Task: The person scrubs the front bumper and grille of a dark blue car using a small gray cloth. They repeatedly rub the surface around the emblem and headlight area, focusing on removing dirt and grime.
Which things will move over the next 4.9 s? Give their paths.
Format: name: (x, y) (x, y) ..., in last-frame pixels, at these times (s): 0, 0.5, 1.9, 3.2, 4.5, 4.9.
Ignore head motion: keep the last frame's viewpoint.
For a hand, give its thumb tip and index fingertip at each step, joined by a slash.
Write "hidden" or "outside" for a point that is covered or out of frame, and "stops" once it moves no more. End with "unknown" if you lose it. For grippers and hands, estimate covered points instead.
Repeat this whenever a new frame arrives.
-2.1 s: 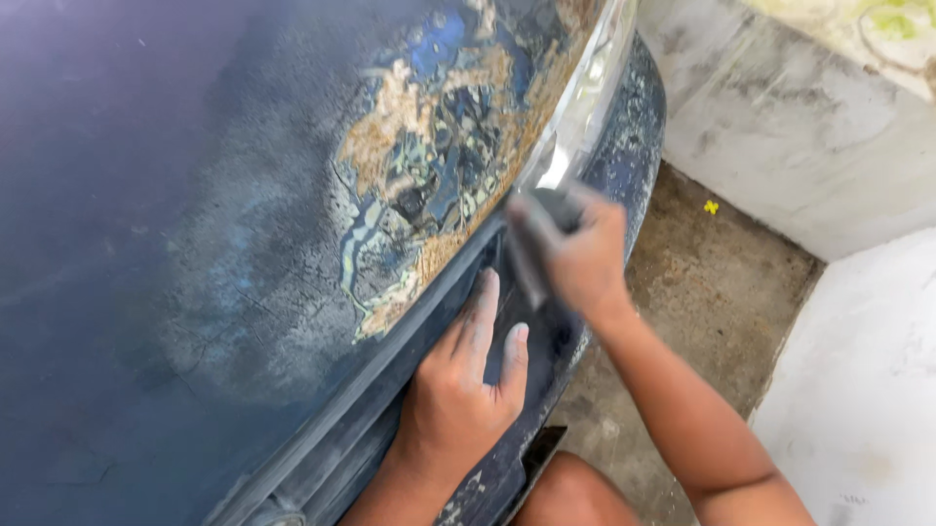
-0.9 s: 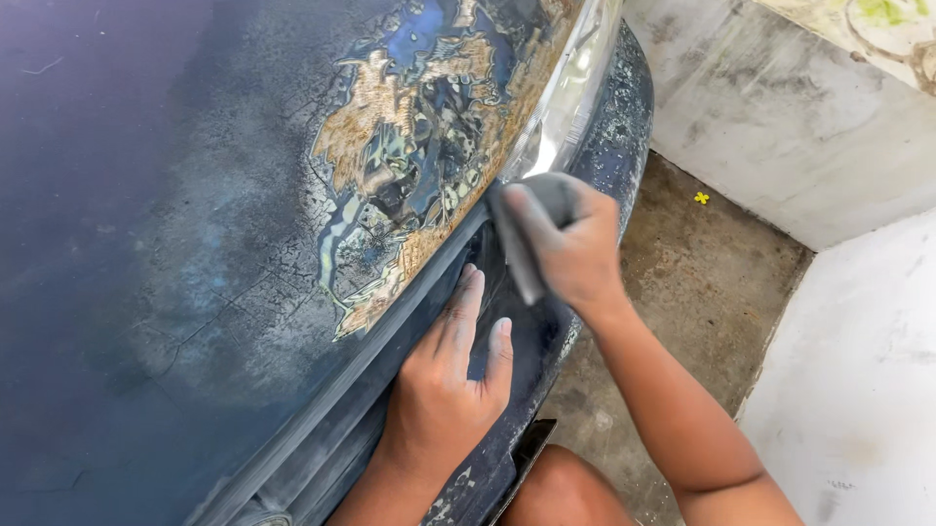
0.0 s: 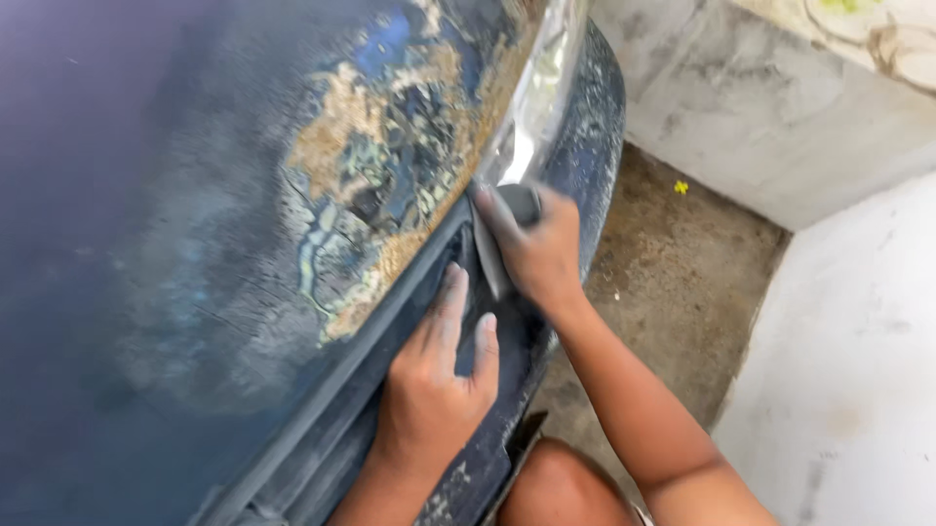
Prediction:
small gray sanding cloth: (500, 226) (506, 252) (479, 261) (513, 282) (464, 330) (467, 330)
left hand: (488, 324)/(459, 273) (485, 319)/(462, 270) (455, 356)/(461, 367) (460, 364)/(467, 394) (447, 370)/(460, 323) (430, 394)/(473, 334)
right hand: (479, 190)/(525, 228) (487, 224)/(489, 238) (444, 236)/(495, 269) (496, 278)/(511, 278) (571, 198)/(544, 219) (584, 190)/(557, 211)

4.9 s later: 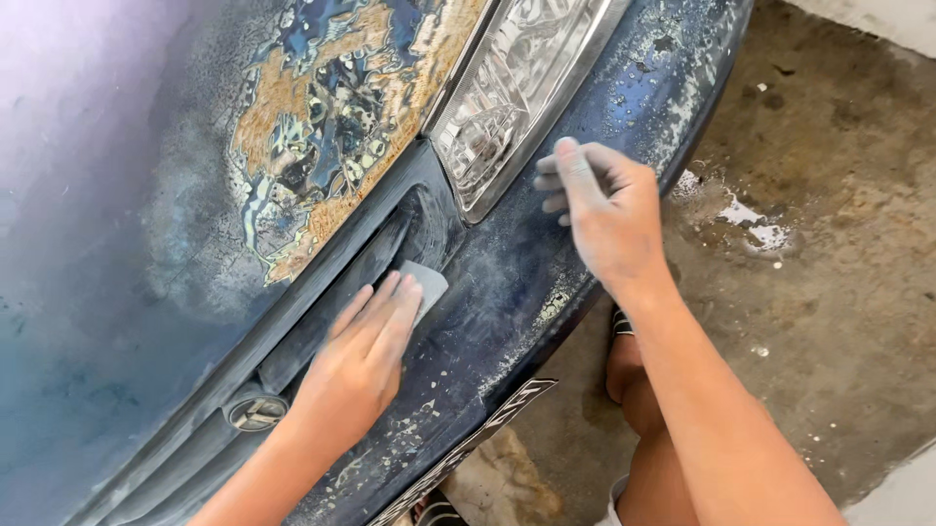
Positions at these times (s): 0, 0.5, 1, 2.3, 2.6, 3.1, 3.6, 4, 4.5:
small gray sanding cloth: (420, 289) (459, 245) (453, 252) (481, 253) (469, 280) (466, 269) (456, 292) (467, 274) (378, 352)
left hand: (378, 339)/(416, 294) (462, 282)/(475, 248) (457, 288)/(469, 254) (468, 296)/(489, 249) (447, 325)/(476, 272) (476, 321)/(478, 264) (457, 339)/(464, 287) (470, 319)/(474, 268) (355, 372)/(343, 327)
right hand: (558, 146)/(534, 170) (512, 157)/(486, 182) (476, 193)/(469, 216) (492, 174)/(492, 213) (491, 182)/(489, 219) (497, 176)/(494, 213) (514, 169)/(504, 211) (510, 172)/(499, 211) (502, 174)/(492, 213)

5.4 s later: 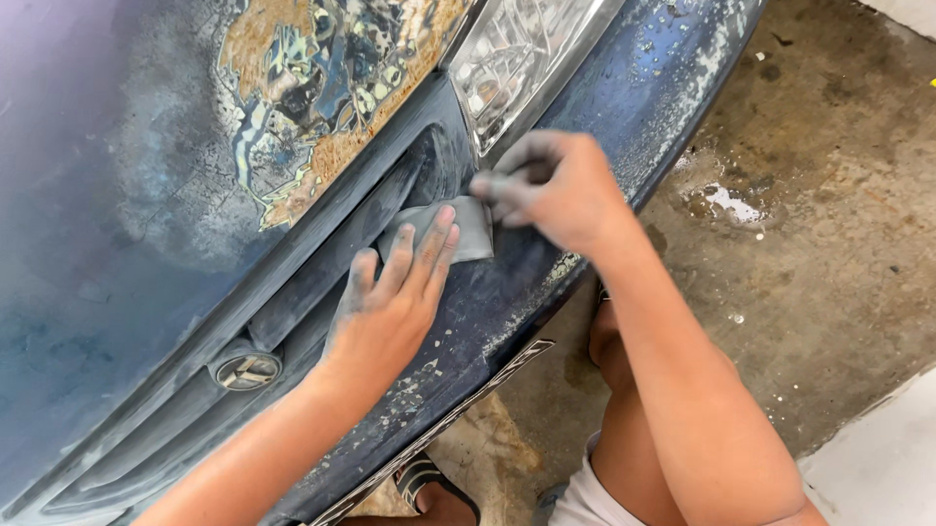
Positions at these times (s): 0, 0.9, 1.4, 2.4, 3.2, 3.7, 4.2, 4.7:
small gray sanding cloth: (446, 232) (458, 231) (453, 221) (449, 227) (458, 198) (452, 226) (439, 232) (453, 210)
left hand: (423, 270)/(449, 233) (520, 312)/(474, 212) (510, 294)/(472, 203) (488, 286)/(471, 211) (521, 263)/(489, 177) (516, 299)/(481, 204) (507, 302)/(476, 207) (525, 279)/(493, 186)
right hand: (476, 192)/(499, 180) (504, 125)/(508, 167) (501, 132)/(506, 169) (512, 121)/(503, 165) (518, 119)/(504, 170) (519, 119)/(502, 165) (526, 110)/(505, 161) (521, 118)/(508, 166)

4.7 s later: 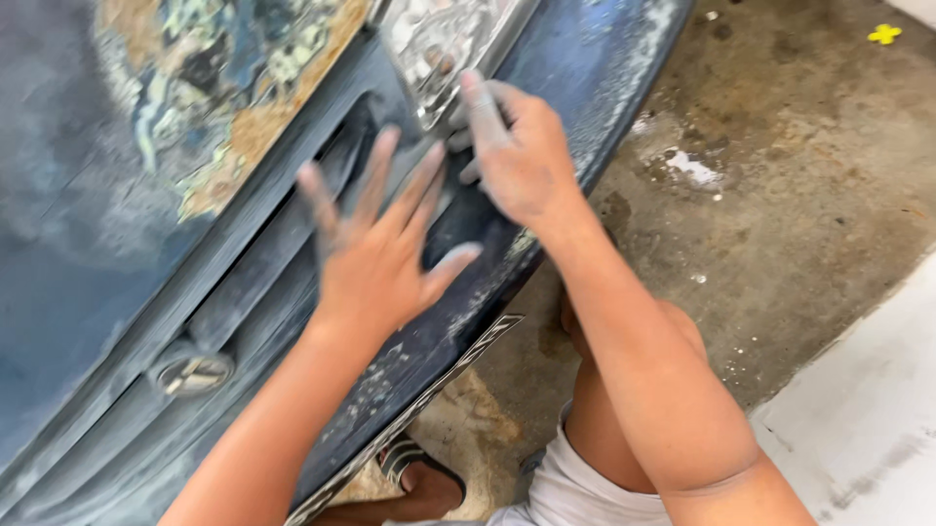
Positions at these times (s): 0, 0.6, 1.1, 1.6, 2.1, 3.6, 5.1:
small gray sanding cloth: (404, 183) (388, 198) (396, 151) (448, 277) (411, 313) (419, 225) (420, 227)
left hand: (485, 253)/(446, 155) (464, 269)/(421, 168) (438, 209)/(428, 127) (387, 249)/(383, 192) (384, 282)/(364, 219) (401, 241)/(406, 201) (476, 310)/(433, 186)
right hand: (467, 76)/(459, 131) (480, 69)/(461, 133) (442, 90)/(438, 139) (417, 244)/(398, 194) (408, 290)/(418, 259) (426, 194)/(426, 213) (432, 184)/(442, 204)

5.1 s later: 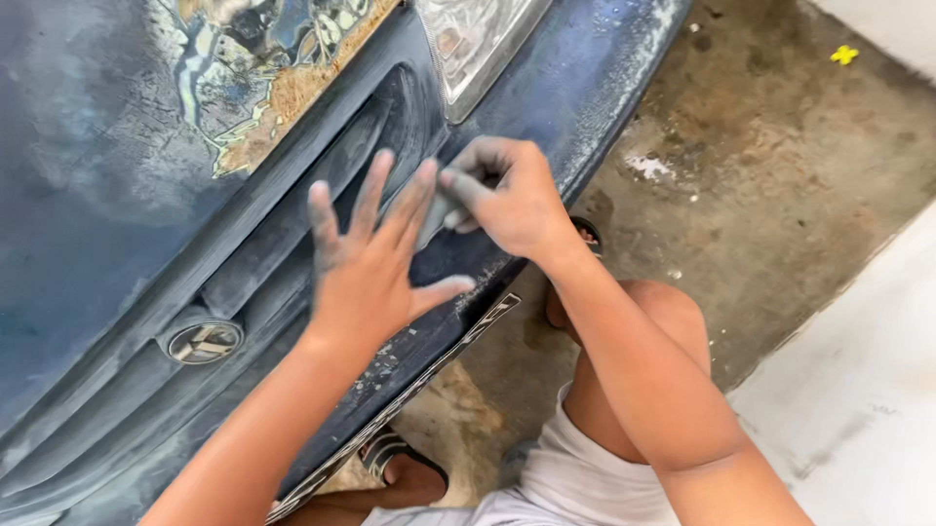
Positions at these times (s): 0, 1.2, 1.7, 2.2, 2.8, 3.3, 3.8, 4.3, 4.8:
small gray sanding cloth: (427, 210) (436, 186) (442, 151) (445, 140) (440, 130) (442, 105) (442, 123) (442, 131) (449, 149)
left hand: (476, 293)/(441, 172) (495, 275)/(440, 153) (508, 245)/(455, 116) (511, 232)/(452, 102) (511, 229)/(454, 90) (512, 218)/(452, 69) (511, 231)/(451, 85) (509, 231)/(446, 90) (510, 257)/(460, 115)
right hand: (441, 169)/(449, 189) (444, 150)/(457, 166) (454, 115)/(461, 135) (458, 101)/(464, 119) (454, 91)/(464, 115) (457, 77)/(468, 99) (454, 92)/(467, 117) (456, 98)/(471, 124) (461, 119)/(468, 136)

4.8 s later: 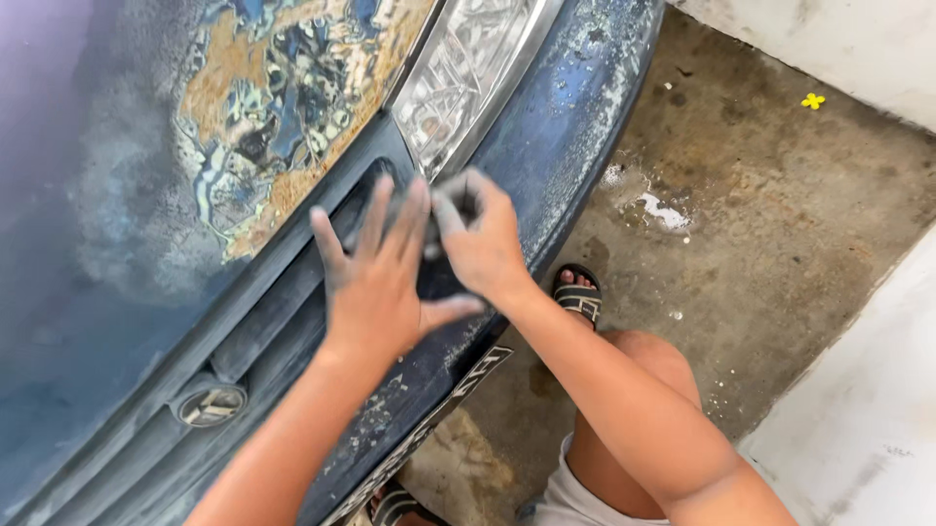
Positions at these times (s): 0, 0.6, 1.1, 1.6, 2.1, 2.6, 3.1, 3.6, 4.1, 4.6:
small gray sanding cloth: (424, 219) (426, 233) (403, 255) (404, 264) (388, 295) (309, 428) (320, 440) (462, 220) (370, 286) (404, 276)
left hand: (486, 314)/(433, 190) (479, 320)/(430, 200) (468, 354)/(420, 229) (475, 362)/(418, 233) (440, 395)/(400, 266) (347, 463)/(307, 417) (329, 426)/(322, 407) (289, 431)/(286, 404) (225, 488)/(214, 473) (196, 492)/(189, 480)
right hand: (433, 194)/(440, 208) (438, 202)/(444, 219) (426, 234)/(433, 249) (424, 245)/(425, 252) (405, 269)/(411, 278) (315, 414)/(320, 415) (336, 434)/(301, 429) (462, 218)/(450, 191) (384, 281)/(351, 267) (413, 275)/(384, 274)

